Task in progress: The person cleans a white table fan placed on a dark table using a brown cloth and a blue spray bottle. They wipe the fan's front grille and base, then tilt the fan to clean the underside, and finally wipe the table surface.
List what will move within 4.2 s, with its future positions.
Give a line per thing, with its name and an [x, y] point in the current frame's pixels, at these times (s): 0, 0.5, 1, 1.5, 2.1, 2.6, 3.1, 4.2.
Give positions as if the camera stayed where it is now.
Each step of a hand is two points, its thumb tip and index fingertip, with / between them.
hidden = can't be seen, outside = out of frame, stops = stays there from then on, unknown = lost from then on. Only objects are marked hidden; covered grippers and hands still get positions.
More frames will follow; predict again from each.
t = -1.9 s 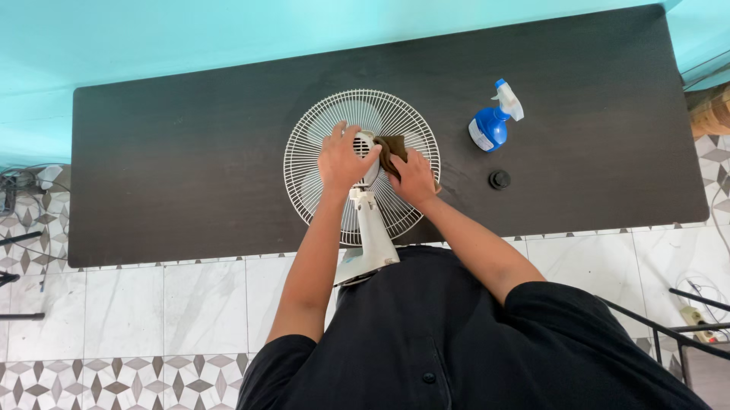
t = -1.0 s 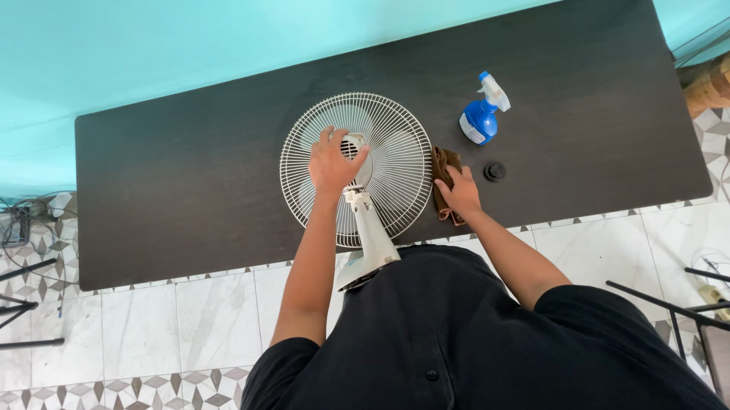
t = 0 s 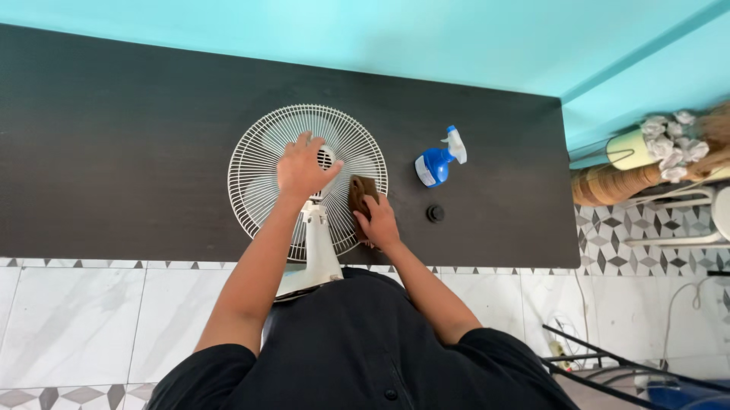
brown cloth: [362, 199] [398, 211] [356, 169] [376, 198] [398, 214] [391, 184] [359, 181] [357, 170]
white table fan: [310, 190] [313, 188] [315, 187] [317, 189] [316, 184] stops
left hand: [339, 164]/[321, 140] [339, 162]/[321, 139] [340, 161]/[323, 135] [347, 174]/[326, 137] [336, 176]/[328, 135] stops
right hand: [357, 213]/[365, 197] [393, 209]/[404, 197] [353, 191]/[359, 173] [371, 208]/[379, 193] [391, 214]/[402, 201] [383, 186]/[395, 173] [355, 193]/[362, 178] [352, 189]/[361, 170]

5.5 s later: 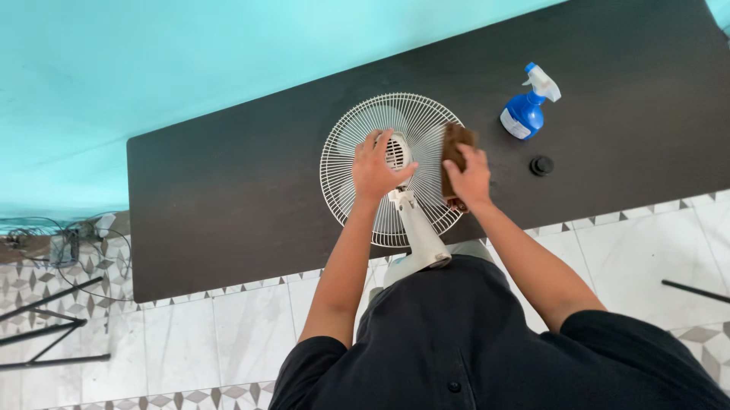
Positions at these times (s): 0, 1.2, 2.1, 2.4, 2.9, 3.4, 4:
brown cloth: [455, 159] [481, 186] [414, 159] [421, 181] [482, 191] [455, 162] [422, 176]
right hand: [447, 163]/[459, 145] [475, 180]/[491, 169] [415, 180]/[414, 163] [427, 203]/[421, 184] [477, 197]/[484, 184] [448, 173]/[456, 157] [418, 196]/[425, 178]

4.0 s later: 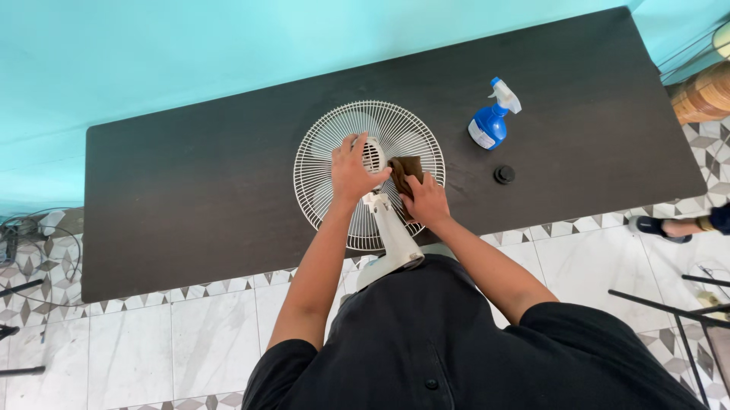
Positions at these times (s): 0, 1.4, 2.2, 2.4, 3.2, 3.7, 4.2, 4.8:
brown cloth: [406, 177] [401, 170] [457, 201] [450, 172] [427, 182] [463, 200] [407, 173] [464, 204]
right hand: [402, 196]/[409, 179] [397, 192]/[401, 175] [452, 201]/[461, 189] [442, 171]/[453, 158] [422, 194]/[427, 180] [457, 202]/[466, 189] [404, 195]/[409, 178] [460, 211]/[468, 198]

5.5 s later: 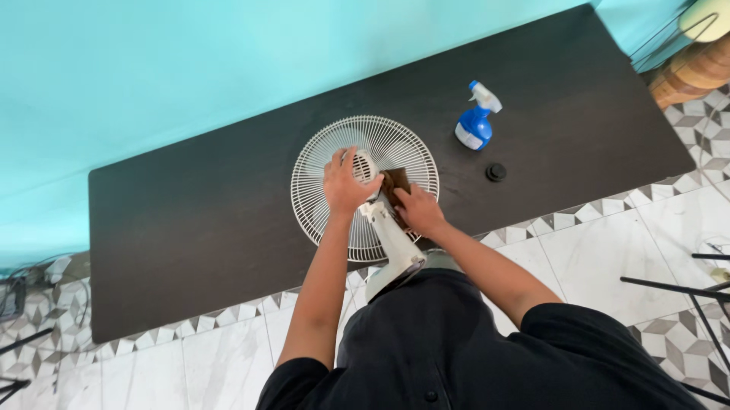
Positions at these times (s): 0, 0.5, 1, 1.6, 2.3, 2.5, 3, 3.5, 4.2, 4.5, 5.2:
brown cloth: [395, 187] [434, 199] [450, 187] [406, 185] [441, 183] [402, 173] [403, 190] [443, 199] [389, 179] [434, 196] [379, 180]
white table fan: [366, 196] [369, 197] [366, 198] [365, 195] [359, 196] [359, 199] [353, 198] stops
left hand: [378, 177]/[354, 149] [381, 178]/[356, 149] [378, 178]/[353, 148] [381, 176]/[354, 148] [373, 175]/[346, 149] [371, 176]/[344, 151] [365, 175]/[336, 151] [362, 179]/[333, 153] stops
right hand: [398, 210]/[397, 192] [430, 211]/[435, 196] [441, 191]/[450, 175] [408, 202]/[410, 186] [432, 185]/[439, 168] [401, 188]/[403, 171] [404, 203]/[406, 186] [434, 200]/[438, 183] [393, 201]/[391, 182] [429, 206]/[434, 190] [382, 201]/[380, 184]

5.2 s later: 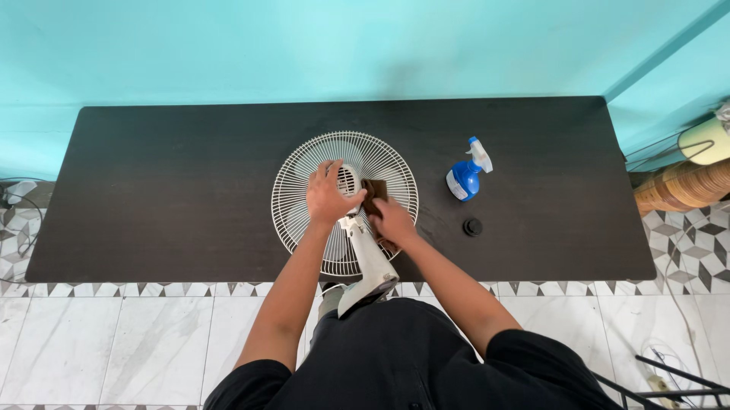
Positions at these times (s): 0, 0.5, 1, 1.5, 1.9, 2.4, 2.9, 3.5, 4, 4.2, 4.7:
brown cloth: [375, 198] [416, 222] [426, 215] [387, 200] [431, 225] [431, 215] [378, 199] [422, 220] [421, 198] [384, 197] [396, 209]
right hand: [373, 218]/[375, 202] [411, 233]/[417, 219] [421, 218]/[428, 205] [387, 224]/[389, 198] [439, 242]/[434, 219] [432, 222]/[435, 205] [384, 225]/[380, 204] [422, 238]/[425, 222] [421, 212]/[425, 196] [386, 218]/[388, 199] [396, 227]/[396, 207]

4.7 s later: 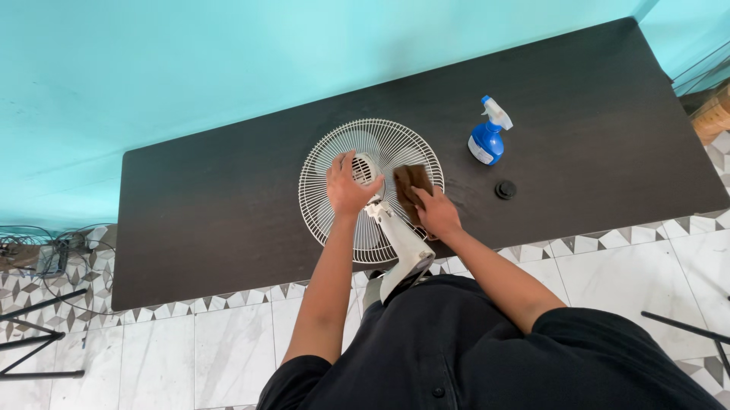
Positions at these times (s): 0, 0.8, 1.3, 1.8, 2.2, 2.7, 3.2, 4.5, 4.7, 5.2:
brown cloth: [413, 188] [453, 204] [408, 172] [428, 190] [453, 202] [395, 186] [424, 194] [421, 197] [454, 209] [420, 169]
right hand: [417, 206]/[413, 187] [444, 228]/[454, 206] [419, 197]/[411, 175] [431, 214]/[428, 190] [450, 221]/[453, 199] [403, 211]/[397, 188] [422, 218]/[425, 194] [424, 223]/[421, 199] [452, 233]/[454, 210] [419, 194]/[421, 168]

